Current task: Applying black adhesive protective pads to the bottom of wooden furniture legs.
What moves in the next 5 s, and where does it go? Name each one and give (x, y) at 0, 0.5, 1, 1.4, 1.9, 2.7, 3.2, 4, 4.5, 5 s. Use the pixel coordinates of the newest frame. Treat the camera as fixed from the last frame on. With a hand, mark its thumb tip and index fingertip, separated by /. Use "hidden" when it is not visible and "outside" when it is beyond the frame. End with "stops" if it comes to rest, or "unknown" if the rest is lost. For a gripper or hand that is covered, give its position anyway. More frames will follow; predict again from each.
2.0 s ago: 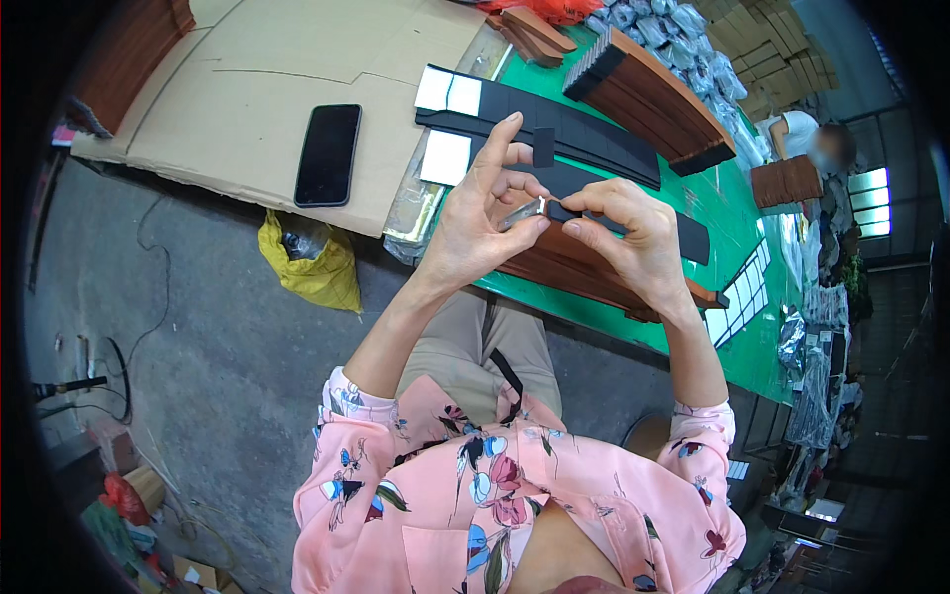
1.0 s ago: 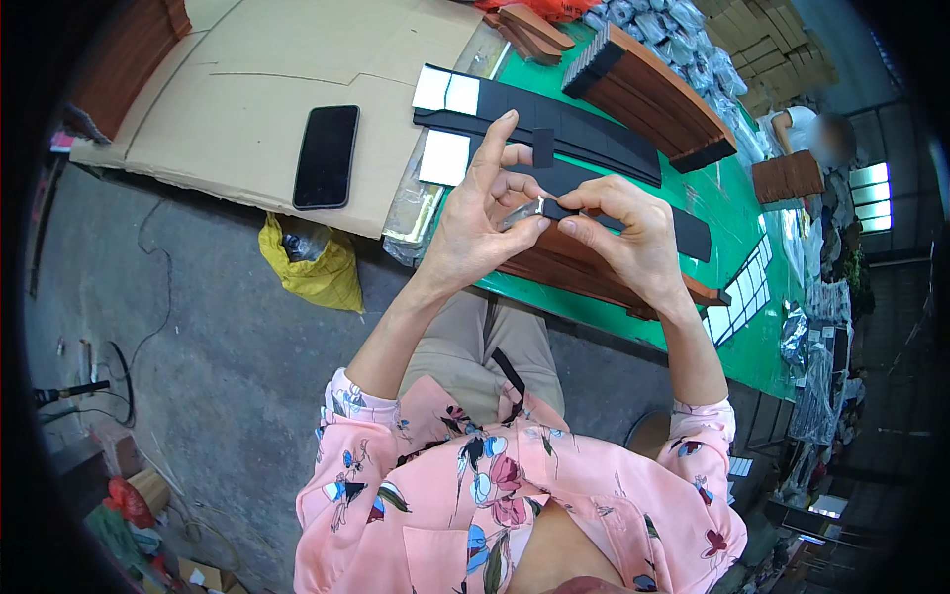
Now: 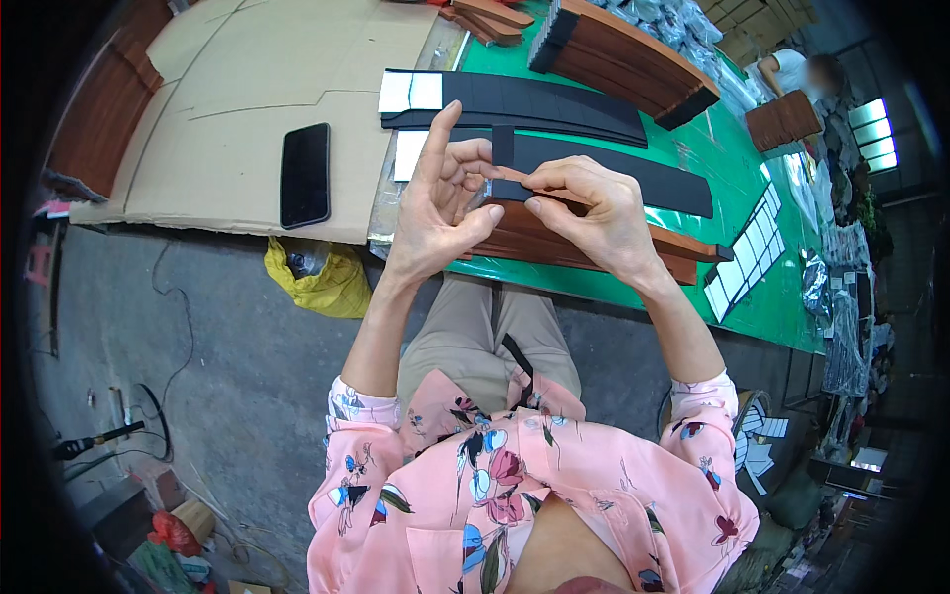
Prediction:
curved wooden furniture leg: (582, 226) (577, 224) (576, 223) (577, 224) (588, 226) (612, 231) (641, 139) (643, 37) (657, 40) (657, 40)
black adhesive pad: (511, 190) (510, 185) (510, 184) (508, 183) (510, 183) (481, 191) (510, 108) (555, 16) (602, 7) hidden
black adhesive pad: (503, 144) (497, 140) (497, 138) (495, 136) (487, 141) (462, 172) (473, 46) outside (587, 18) (603, 215)
left hand: (495, 209)/(454, 104) (494, 196)/(441, 98) (496, 196)/(439, 96) (494, 192)/(438, 97) (487, 184)/(428, 100) (444, 179)/(431, 145) (486, 95)/(427, 26) outside (572, 24)/outside (576, 254)/(599, 187)
right hand: (535, 207)/(532, 182) (538, 202)/(537, 175) (537, 202)/(539, 180) (531, 208)/(532, 183) (528, 207)/(523, 181) (739, 252)/(717, 256) (746, 219)/(740, 203) (720, 102)/(722, 97) (720, 95)/(714, 83) (594, 233)/(601, 212)

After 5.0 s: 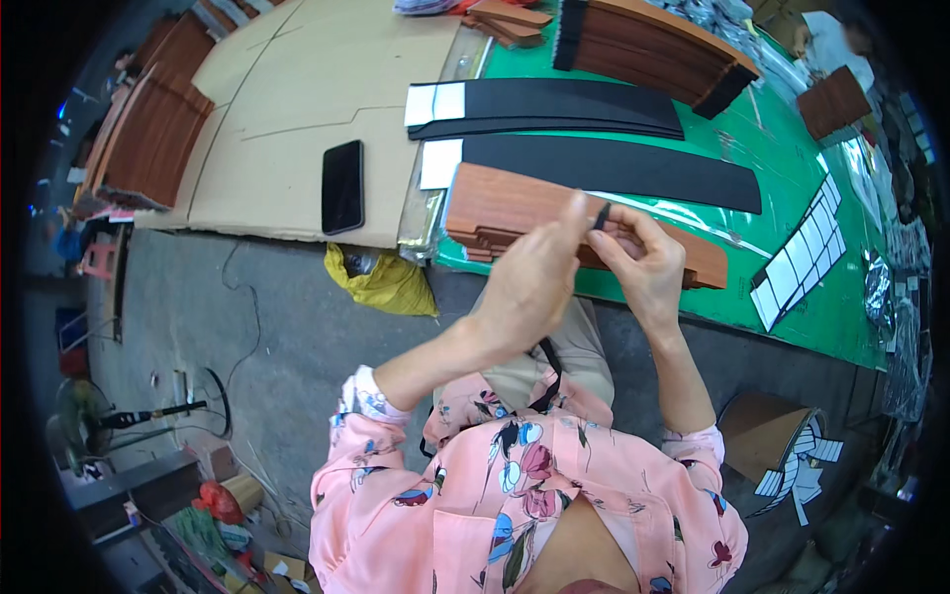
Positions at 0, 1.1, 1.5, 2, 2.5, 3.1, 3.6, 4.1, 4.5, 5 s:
curved wooden furniture leg: (582, 220) (602, 228) (591, 227) (569, 215) (565, 218) (557, 217) (562, 219) (580, 222) (556, 225) (556, 225)
black adhesive pad: (601, 217) (756, 283) (761, 253) (676, 191) (475, 194) (465, 196) (471, 197) (479, 201) (464, 198) (464, 198)
left hand: (568, 259)/(568, 189) (435, 250)/(415, 202) (451, 227)/(443, 195) (464, 216)/(455, 185) (471, 216)/(467, 194) (473, 215)/(469, 195) (473, 215)/(465, 191) (464, 221)/(468, 196) (427, 202)/(417, 170) (453, 192)/(454, 174)
right hand: (590, 236)/(600, 214) (739, 291)/(746, 271) (754, 261)/(752, 250) (673, 216)/(677, 188) (502, 212)/(491, 184) (495, 211)/(484, 188) (502, 214)/(490, 178) (511, 229)/(487, 205) (515, 147)/(497, 122) (496, 173)/(474, 168)

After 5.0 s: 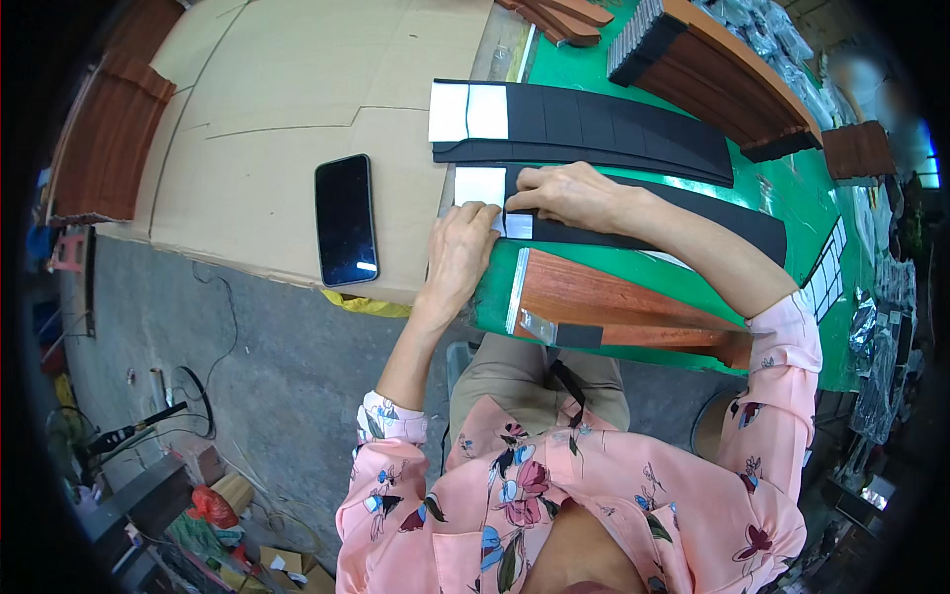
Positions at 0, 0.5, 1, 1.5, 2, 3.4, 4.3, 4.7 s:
curved wooden furniture leg: (641, 336) (641, 336) (641, 336) (641, 336) (694, 333) (644, 312) (649, 315) (652, 317)
black adhesive pad: (579, 336) (579, 336) (579, 336) (579, 336) (596, 342) (573, 331) (582, 336) (597, 344)
black adhesive pad: hidden hidden (516, 139) (612, 86) (818, 340) (770, 333) stops
left hand: (492, 232)/(495, 212) (502, 226)/(494, 205) (497, 173)/(494, 142) (470, 168)/(463, 124) (711, 380)/(749, 369) (753, 336)/(761, 327) (757, 338)/(766, 324) (761, 339)/(770, 333)
right hand: (545, 213)/(520, 205) (524, 166)/(513, 149) (532, 143)/(514, 132) (605, 89)/(619, 80) (809, 353)/(841, 301) (771, 342)/(776, 329) stops

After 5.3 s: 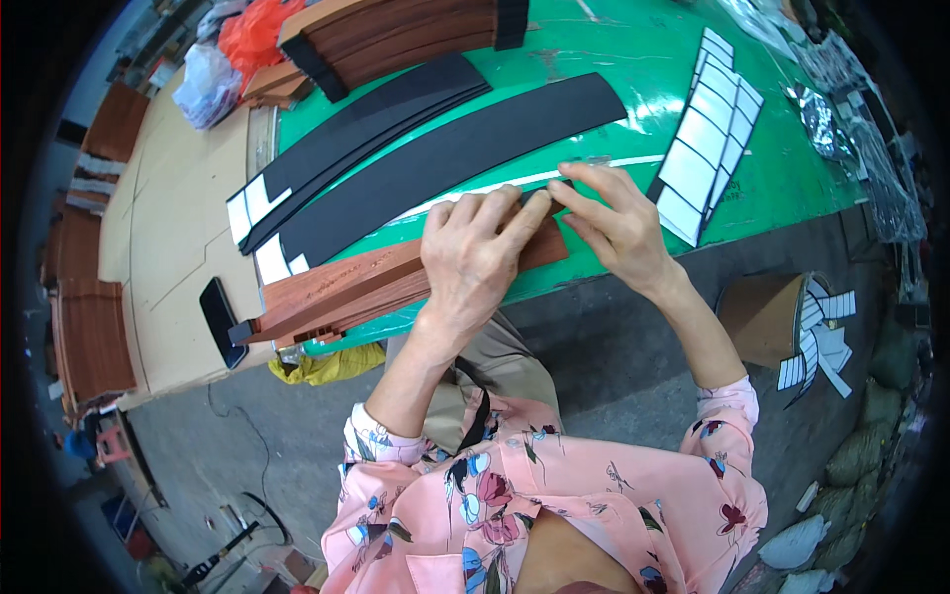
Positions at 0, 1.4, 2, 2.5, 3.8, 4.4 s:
curved wooden furniture leg: (404, 273) (387, 270) (388, 275) (347, 183) outside outside
black adhesive pad: (239, 333) (323, 277) (304, 292) (243, 266) hidden hidden
black adhesive pad: (546, 193) (529, 207) (529, 207) (560, 129) outside outside
left hand: (517, 223)/(535, 198) (259, 336)/(246, 322) (252, 349)/(238, 327) (183, 274)/(205, 250) (256, 77)/(254, 57) (302, 354)/(278, 323)
right hand: (574, 212)/(560, 183) (594, 166)/(581, 174) (584, 165)/(572, 176) (613, 109)/(598, 104) outside (552, 278)/(535, 202)

